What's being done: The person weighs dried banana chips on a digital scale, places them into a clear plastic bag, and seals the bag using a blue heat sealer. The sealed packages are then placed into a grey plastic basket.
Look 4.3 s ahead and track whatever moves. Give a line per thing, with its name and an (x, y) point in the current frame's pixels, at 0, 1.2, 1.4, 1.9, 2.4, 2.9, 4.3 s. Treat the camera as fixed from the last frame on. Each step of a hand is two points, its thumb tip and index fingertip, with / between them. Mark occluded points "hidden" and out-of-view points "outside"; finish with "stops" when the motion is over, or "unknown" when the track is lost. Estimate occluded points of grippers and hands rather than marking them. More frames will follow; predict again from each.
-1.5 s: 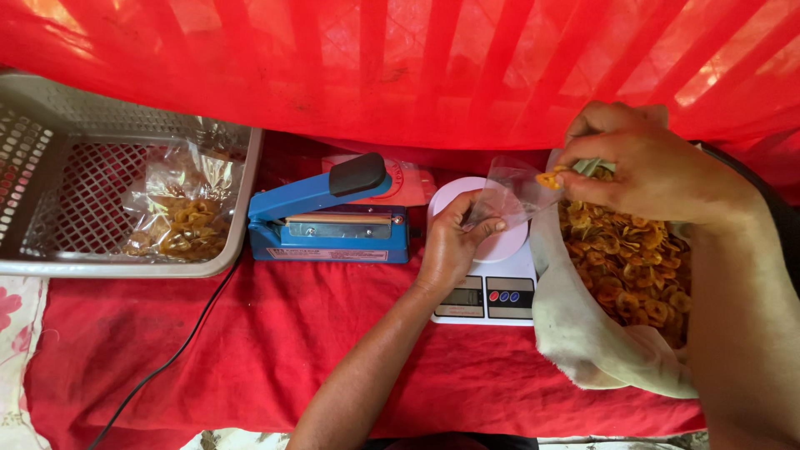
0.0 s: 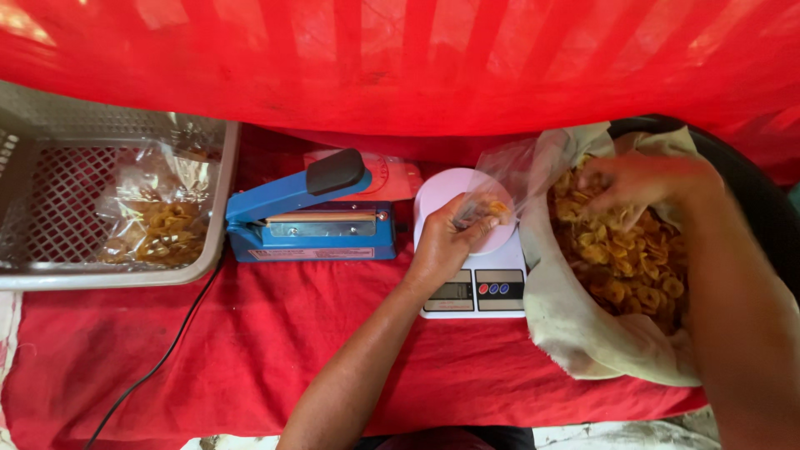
right hand: (584, 212)/(584, 186) (612, 187)/(607, 182) (621, 166)/(619, 161) (583, 152)/(594, 140) (589, 192)/(593, 173) (596, 186)/(597, 177) (578, 133)/(589, 125)

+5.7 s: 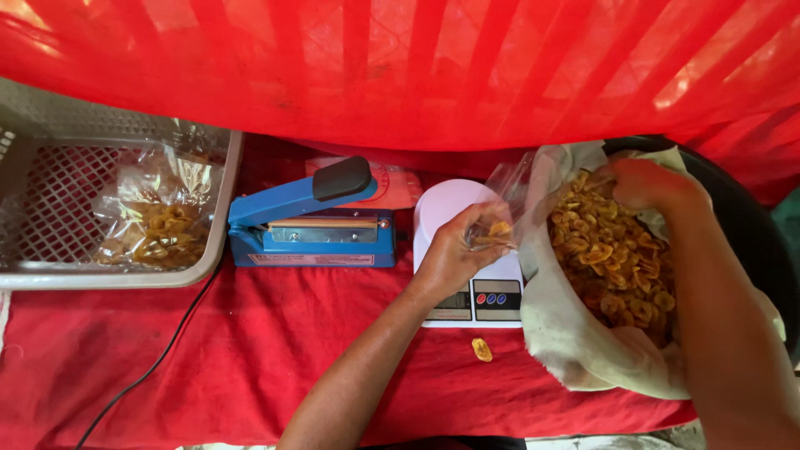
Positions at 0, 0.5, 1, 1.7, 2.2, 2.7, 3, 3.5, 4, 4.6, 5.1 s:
banana chip: hidden hidden hidden hidden hidden hidden (600, 165) (561, 153) (518, 226) stops
right hand: (608, 177)/(592, 169) (622, 195)/(611, 180) (575, 210)/(591, 211) (604, 207)/(595, 194) (580, 198)/(580, 175) (600, 184)/(596, 181) (617, 169)/(614, 161) (577, 161)/(584, 145) (543, 220)/(537, 216) (598, 202)/(594, 188) (611, 183)/(608, 178)

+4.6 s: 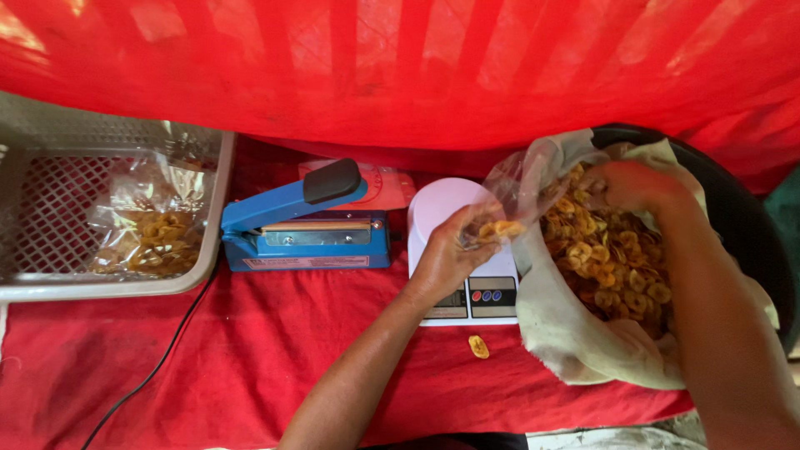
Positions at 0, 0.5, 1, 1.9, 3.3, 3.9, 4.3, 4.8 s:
clear plastic bag: (504, 206) (502, 205) (502, 204) (487, 196) (500, 204) (492, 200) (495, 200) (498, 204)
banana chip: hidden (595, 186) (544, 165) hidden hidden hidden hidden hidden
right hand: (587, 203)/(583, 189) (599, 183)/(596, 178) (566, 177)/(560, 159) (573, 202)/(574, 196) (583, 157)/(584, 146) (588, 185)/(588, 174) (581, 186)/(589, 178) (605, 176)/(603, 173)

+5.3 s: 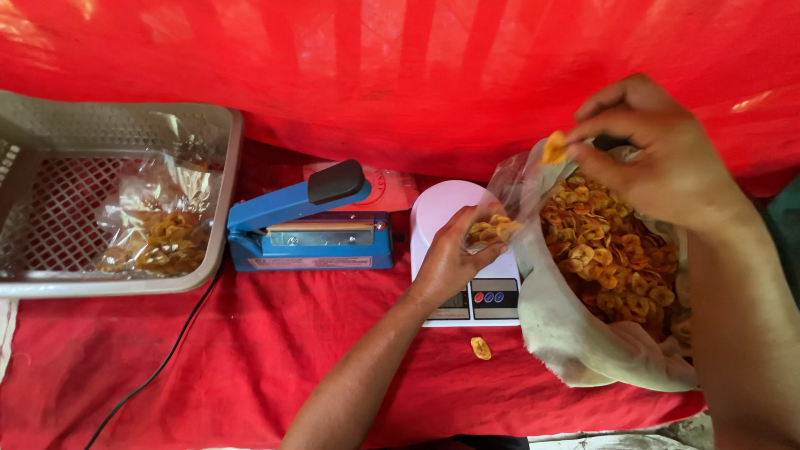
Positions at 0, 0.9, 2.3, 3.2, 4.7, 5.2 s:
right hand: (574, 160)/(573, 142) (572, 192)/(581, 192) (598, 192)/(603, 188) (617, 170)/(609, 160) (605, 196)/(605, 190) (582, 196)/(579, 182)

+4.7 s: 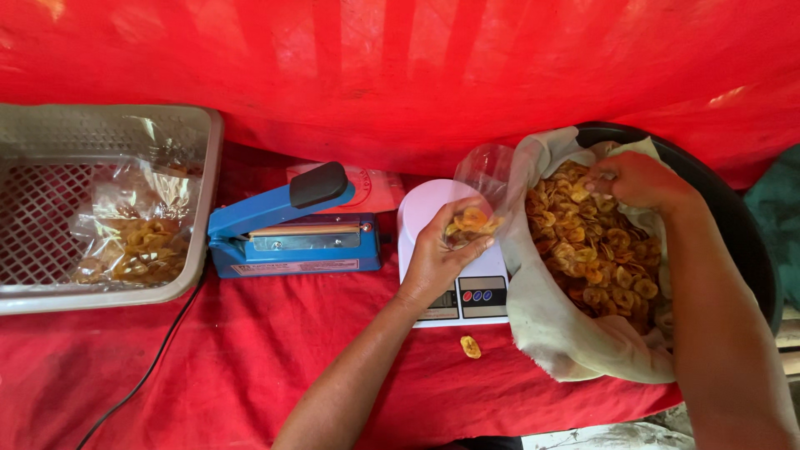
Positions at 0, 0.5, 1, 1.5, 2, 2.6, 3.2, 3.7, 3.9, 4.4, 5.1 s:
clear plastic bag: (479, 200) (482, 202) (488, 208) (492, 220) (497, 194) (494, 224) (479, 206) (484, 208) (485, 206) (485, 208) (493, 215)
banana chip: hidden hidden hidden hidden hidden hidden hidden hidden hidden (588, 202) (585, 155)
left hand: (491, 242)/(480, 204) (492, 244)/(481, 205) (494, 250)/(484, 210) (499, 255)/(485, 205) (492, 250)/(468, 193) (505, 266)/(495, 214) (491, 242)/(482, 211) (495, 244)/(488, 213) (495, 245)/(489, 213) (495, 246)/(489, 214) (498, 251)/(494, 223)
right hand: (590, 190)/(590, 185) (568, 191)/(565, 178) (610, 144)/(605, 136) (536, 215)/(529, 199) (529, 185)/(538, 170) (508, 222)/(506, 208) (614, 203)/(619, 192) (607, 217)/(600, 200) (611, 221)/(598, 197) (599, 195)/(588, 190) (617, 155)/(608, 133)

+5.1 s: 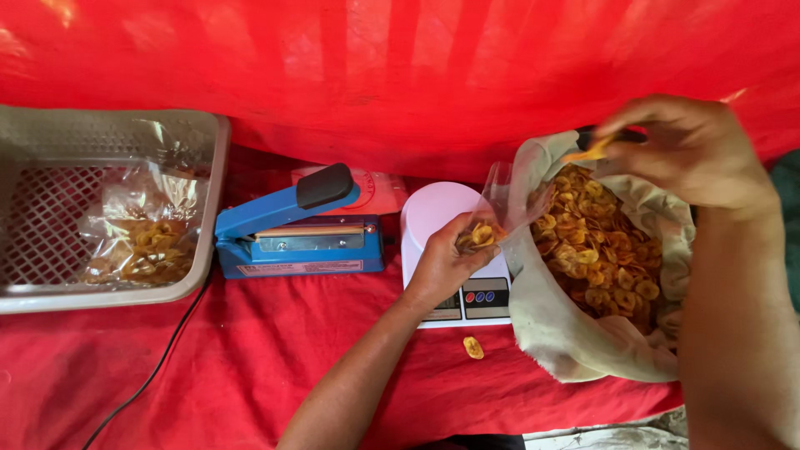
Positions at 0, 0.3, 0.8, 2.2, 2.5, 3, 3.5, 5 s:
clear plastic bag: (494, 214) (493, 214) (491, 206) (498, 209) (498, 209) (495, 210) (480, 197) (492, 205)
banana chip: (584, 154) (498, 217) (495, 211) (499, 214) (501, 214) (497, 211) hidden hidden
banana chip: hidden hidden hidden (579, 209) (584, 183) (497, 227) hidden hidden
left hand: (498, 250)/(494, 222) (497, 251)/(490, 215) (495, 243)/(485, 211) (497, 246)/(490, 213) (497, 246)/(489, 213) (499, 247)/(490, 212) (497, 243)/(486, 202) (499, 247)/(490, 213)
right hand: (615, 153)/(606, 132) (538, 197)/(524, 187) (566, 256)/(563, 195) (588, 212)/(581, 197) (598, 181)/(587, 171) (577, 159)/(553, 146) (597, 204)/(586, 184) (606, 152)/(594, 140)

